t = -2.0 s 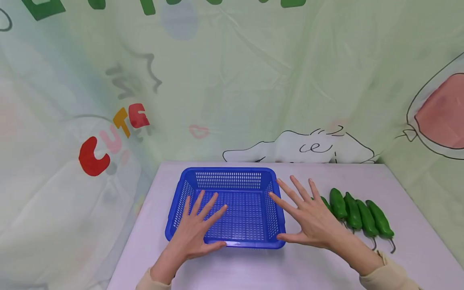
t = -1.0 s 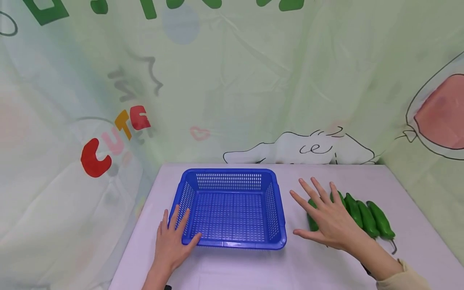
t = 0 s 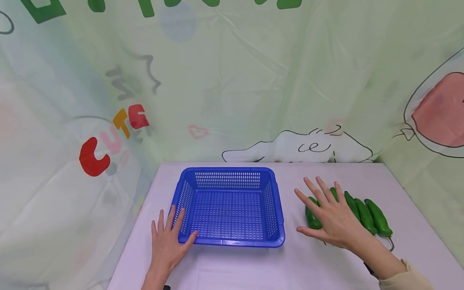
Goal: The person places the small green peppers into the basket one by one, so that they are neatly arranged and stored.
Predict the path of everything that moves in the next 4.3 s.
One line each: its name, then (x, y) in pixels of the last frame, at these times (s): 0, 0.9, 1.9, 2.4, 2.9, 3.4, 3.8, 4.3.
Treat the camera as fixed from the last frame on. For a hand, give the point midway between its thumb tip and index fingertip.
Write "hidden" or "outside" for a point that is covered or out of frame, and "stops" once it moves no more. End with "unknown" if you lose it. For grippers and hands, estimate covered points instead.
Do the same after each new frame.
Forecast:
left hand: (201, 220) (192, 222) stops
right hand: (306, 210) (313, 207) (328, 201) (342, 195) (361, 188) (366, 190) (371, 190) (382, 192)

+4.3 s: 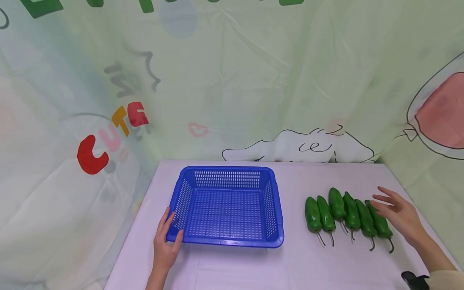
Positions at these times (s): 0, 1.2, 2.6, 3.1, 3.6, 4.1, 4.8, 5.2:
small green pepper: (380, 222) (379, 219) (382, 209) (364, 203) (344, 197) (328, 193) (298, 189) (283, 191)
right hand: (384, 193) (387, 210) (392, 198) (375, 191) (355, 183) (339, 175) (311, 171) (299, 172)

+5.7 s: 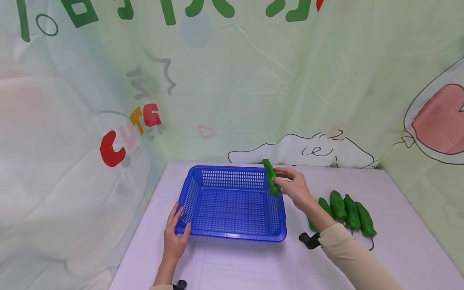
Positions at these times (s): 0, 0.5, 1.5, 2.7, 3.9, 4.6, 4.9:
small green pepper: (272, 178) (259, 182) (223, 184) (199, 193) (199, 199) (201, 200) (211, 200)
right hand: (285, 173) (271, 177) (234, 178) (210, 185) (211, 191) (213, 188) (219, 189)

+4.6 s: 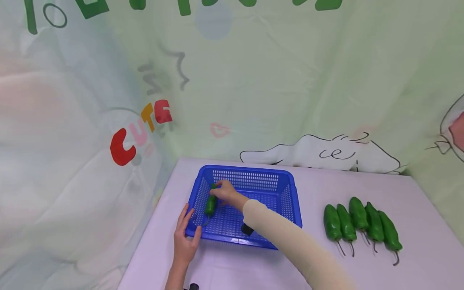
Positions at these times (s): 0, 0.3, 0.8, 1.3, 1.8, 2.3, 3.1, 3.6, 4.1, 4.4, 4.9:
small green pepper: (212, 201) (222, 203) stops
small green pepper: (390, 231) (390, 231) (390, 231) (390, 231) (390, 231) (390, 231) (390, 231) (398, 234) (402, 227) (407, 223) (394, 214)
right hand: (224, 189) (231, 191) (259, 184) (311, 177) (355, 188) (396, 199) (403, 217) (399, 222) (407, 216) (413, 210) (400, 199)

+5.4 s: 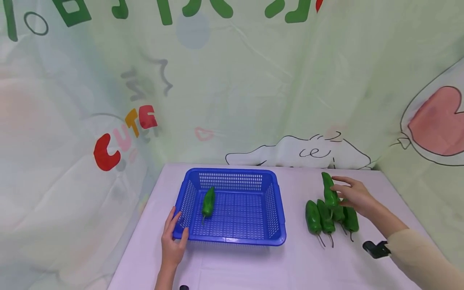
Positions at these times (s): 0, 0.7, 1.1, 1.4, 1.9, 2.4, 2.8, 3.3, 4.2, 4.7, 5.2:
small green pepper: (330, 191) (284, 180) (265, 178) (257, 179) (240, 185) (229, 192) (221, 200) (212, 205) (209, 206) stops
right hand: (342, 182) (296, 171) (277, 169) (268, 170) (252, 176) (240, 183) (233, 191) (225, 197) (225, 192) (240, 184) (278, 178)

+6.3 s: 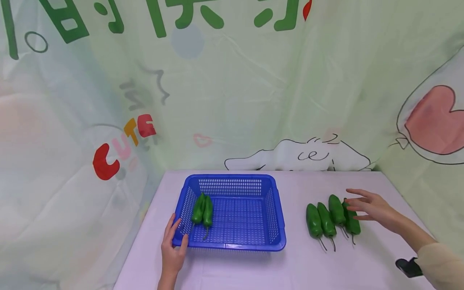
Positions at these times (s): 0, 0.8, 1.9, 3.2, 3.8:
small green pepper: (352, 219) (352, 219) (351, 217) (337, 201) (318, 197)
right hand: (356, 196) (375, 204) (363, 213) (351, 197) (331, 193)

